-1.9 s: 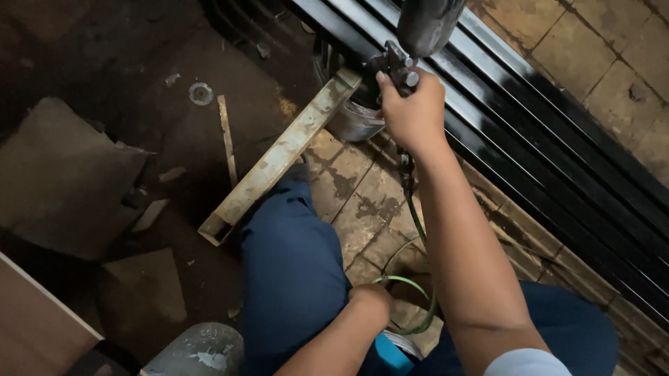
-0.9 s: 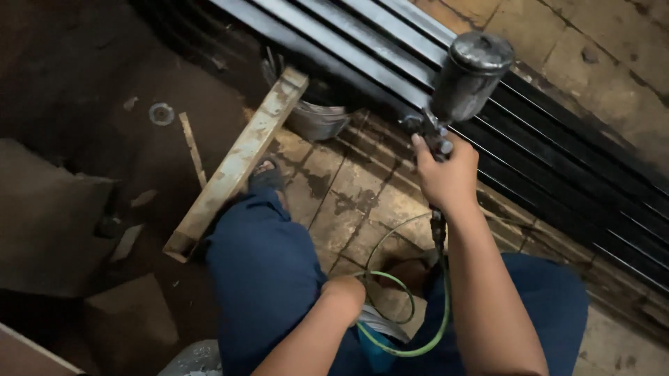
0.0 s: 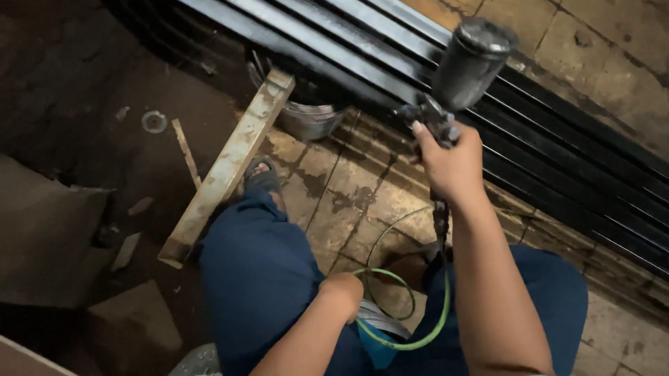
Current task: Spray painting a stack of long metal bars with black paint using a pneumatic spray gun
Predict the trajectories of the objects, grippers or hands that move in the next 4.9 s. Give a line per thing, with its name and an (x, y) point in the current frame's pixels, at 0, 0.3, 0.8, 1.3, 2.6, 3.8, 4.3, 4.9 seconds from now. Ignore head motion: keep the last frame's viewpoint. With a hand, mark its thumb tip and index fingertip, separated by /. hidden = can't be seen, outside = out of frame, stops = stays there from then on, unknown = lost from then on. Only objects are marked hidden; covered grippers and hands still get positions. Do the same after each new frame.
metal spray gun with paint cup: (441, 111) (399, 70) (336, 25) (299, 10) (310, 15) (328, 23) (382, 55) (445, 98)
green air hose: (439, 326) (430, 296) (412, 269) (394, 254) (409, 259) (425, 265) (445, 281) (470, 307)
left hand: (342, 318)/(344, 314) (345, 313)/(344, 314) (354, 297)/(358, 300) (370, 292)/(359, 302) (358, 295)/(360, 299) (379, 297)/(365, 296) (370, 300)/(366, 305) (376, 310)/(367, 308)
right hand: (415, 125)/(422, 147) (374, 87)/(377, 109) (310, 42)/(327, 58) (268, 10)/(283, 12) (287, 35)/(300, 53) (310, 42)/(323, 62) (360, 75)/(371, 89) (422, 115)/(427, 136)

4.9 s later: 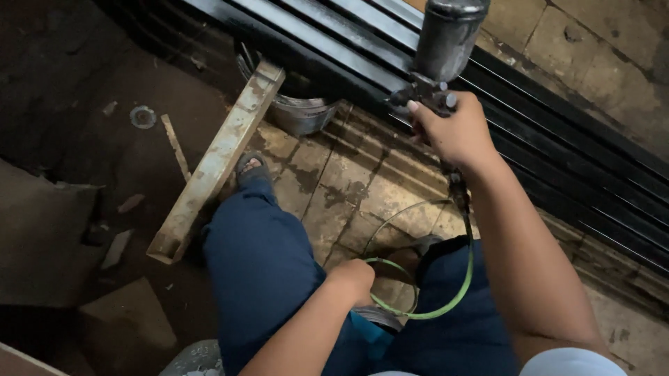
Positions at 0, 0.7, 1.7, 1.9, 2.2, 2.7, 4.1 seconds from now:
metal spray gun with paint cup: (433, 86) (499, 117) (500, 127) (509, 118) (479, 104) (436, 76) (463, 97)
green air hose: (460, 296) (480, 316) (481, 323) (483, 317) (472, 306) (456, 291) (465, 299)
right hand: (411, 104)/(415, 125) (472, 138)/(471, 153) (472, 145)/(470, 159) (475, 136)/(475, 149) (445, 124)/(446, 137) (411, 92)/(414, 116) (439, 114)/(441, 127)

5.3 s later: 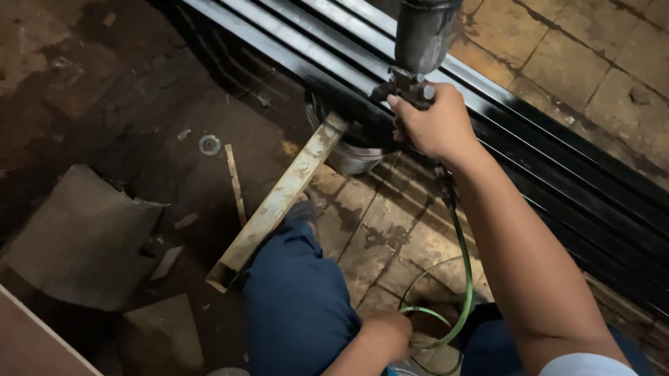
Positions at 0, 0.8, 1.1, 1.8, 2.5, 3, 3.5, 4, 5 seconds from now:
metal spray gun with paint cup: (414, 76) (374, 53) (393, 63) (451, 97) (535, 162) (503, 143) (446, 98) (419, 78) (425, 96)
green air hose: (466, 307) (448, 288) (459, 293) (482, 316) (523, 369) (511, 353) (492, 318) (480, 301) (493, 313)
left hand: (416, 354)/(393, 350) (419, 338)/(400, 347) (419, 337)/(401, 342) (425, 338)/(395, 349) (434, 341)/(407, 335) (433, 340)/(407, 339) (419, 345)/(403, 345) (413, 340)/(400, 348) (424, 340)/(405, 340)
right hand: (391, 98)/(400, 116) (354, 71)/(367, 84) (373, 80)/(377, 91) (427, 115)/(435, 133) (505, 183)/(502, 193) (473, 162)/(484, 181) (424, 115)/(439, 132) (399, 93)/(413, 115) (404, 117)/(417, 131)

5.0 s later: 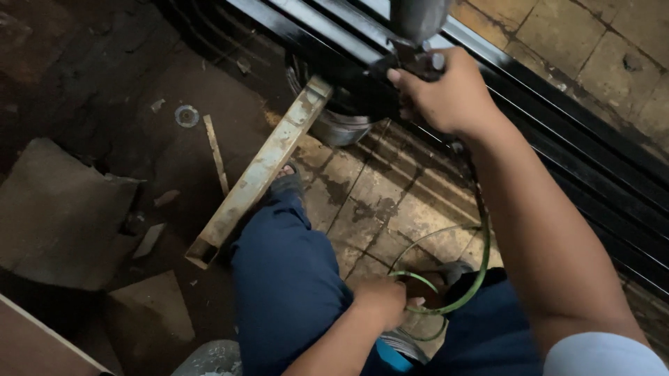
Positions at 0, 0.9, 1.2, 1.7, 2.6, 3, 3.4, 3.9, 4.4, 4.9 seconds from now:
metal spray gun with paint cup: (414, 48) outside (390, 11) (456, 45) (558, 140) (575, 160) (530, 120) (458, 73) (398, 35) outside
green air hose: (479, 280) (445, 234) (460, 247) (481, 270) (498, 336) (471, 347) (457, 334) (430, 310) (412, 295) (408, 276)
left hand: (411, 308)/(392, 309) (409, 280)/(398, 279) (412, 277)/(396, 283) (412, 281)/(392, 296) (414, 292)/(394, 283) (399, 297)/(375, 301) (395, 293)/(370, 307) (369, 305)/(368, 301) (381, 309)/(373, 309) (398, 294)/(380, 302)
right hand: (392, 73)/(405, 90) (332, 5)/(347, 33) (372, 25)/(389, 9) (429, 66)/(445, 88) (522, 157)/(520, 172) (541, 167)/(537, 185) (497, 130)/(496, 154) (428, 85)/(430, 107) (371, 49)/(376, 66) (341, 7)/(355, 19)

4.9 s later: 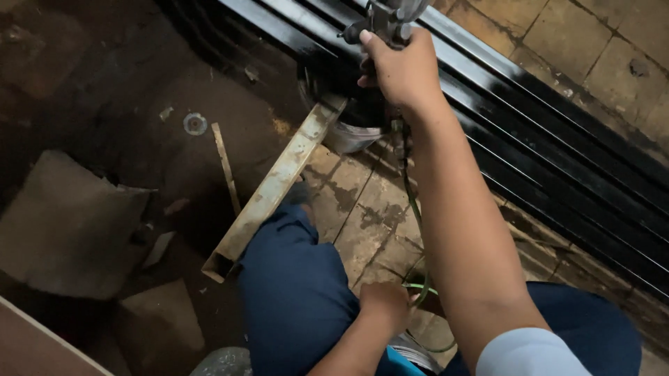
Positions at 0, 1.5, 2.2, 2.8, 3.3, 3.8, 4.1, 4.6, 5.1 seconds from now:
metal spray gun with paint cup: (391, 20) (501, 111) (568, 165) (570, 148) (529, 112) (474, 70) (441, 53) (418, 38) (451, 57)
green air hose: (424, 290) (453, 330) (471, 349) (471, 340) (466, 325) (446, 310) (437, 306) (430, 302) (438, 308)
left hand: (415, 309)/(396, 316) (395, 322)/(389, 318) (401, 318)/(386, 313) (395, 316)/(392, 309) (403, 318)/(398, 303) (411, 321)/(399, 318) (414, 319)/(397, 325) (409, 322)/(407, 306) (403, 324)/(415, 322)
right hand: (366, 32)/(378, 43) (470, 121)/(467, 140) (536, 170)/(530, 177) (536, 152)/(532, 166) (497, 118)/(495, 136) (444, 81)/(447, 91) (413, 64)/(419, 75) (393, 50)/(408, 54) (422, 67)/(426, 78)

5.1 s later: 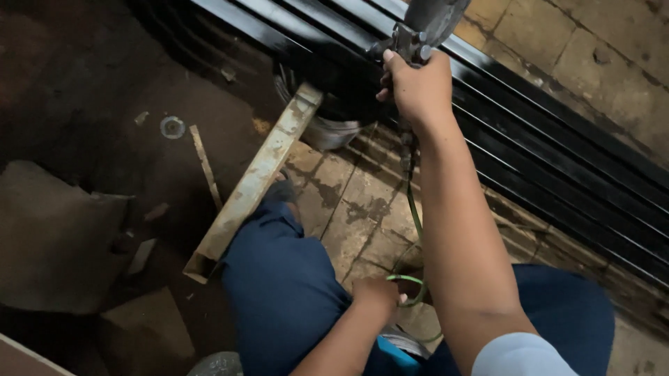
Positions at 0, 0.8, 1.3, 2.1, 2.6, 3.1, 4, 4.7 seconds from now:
metal spray gun with paint cup: (416, 42) (469, 81) (513, 117) (482, 86) (414, 42) (375, 19) (388, 24) (459, 68)
green air hose: (422, 291) (441, 304) (458, 318) (446, 303) (431, 287) (418, 270) (417, 270) (439, 285)
left hand: (389, 310)/(401, 307) (397, 305)/(387, 296) (388, 308)/(388, 297) (392, 311)/(382, 307) (407, 300)/(384, 310) (401, 300)/(393, 298) (409, 302)/(389, 297) (391, 310)/(382, 316)
right hand: (389, 53)/(394, 63) (441, 91)/(441, 106) (485, 125)/(482, 132) (453, 94)/(458, 105) (386, 56)/(391, 65) (351, 31)/(360, 36) (368, 33)/(371, 42) (431, 75)/(434, 85)

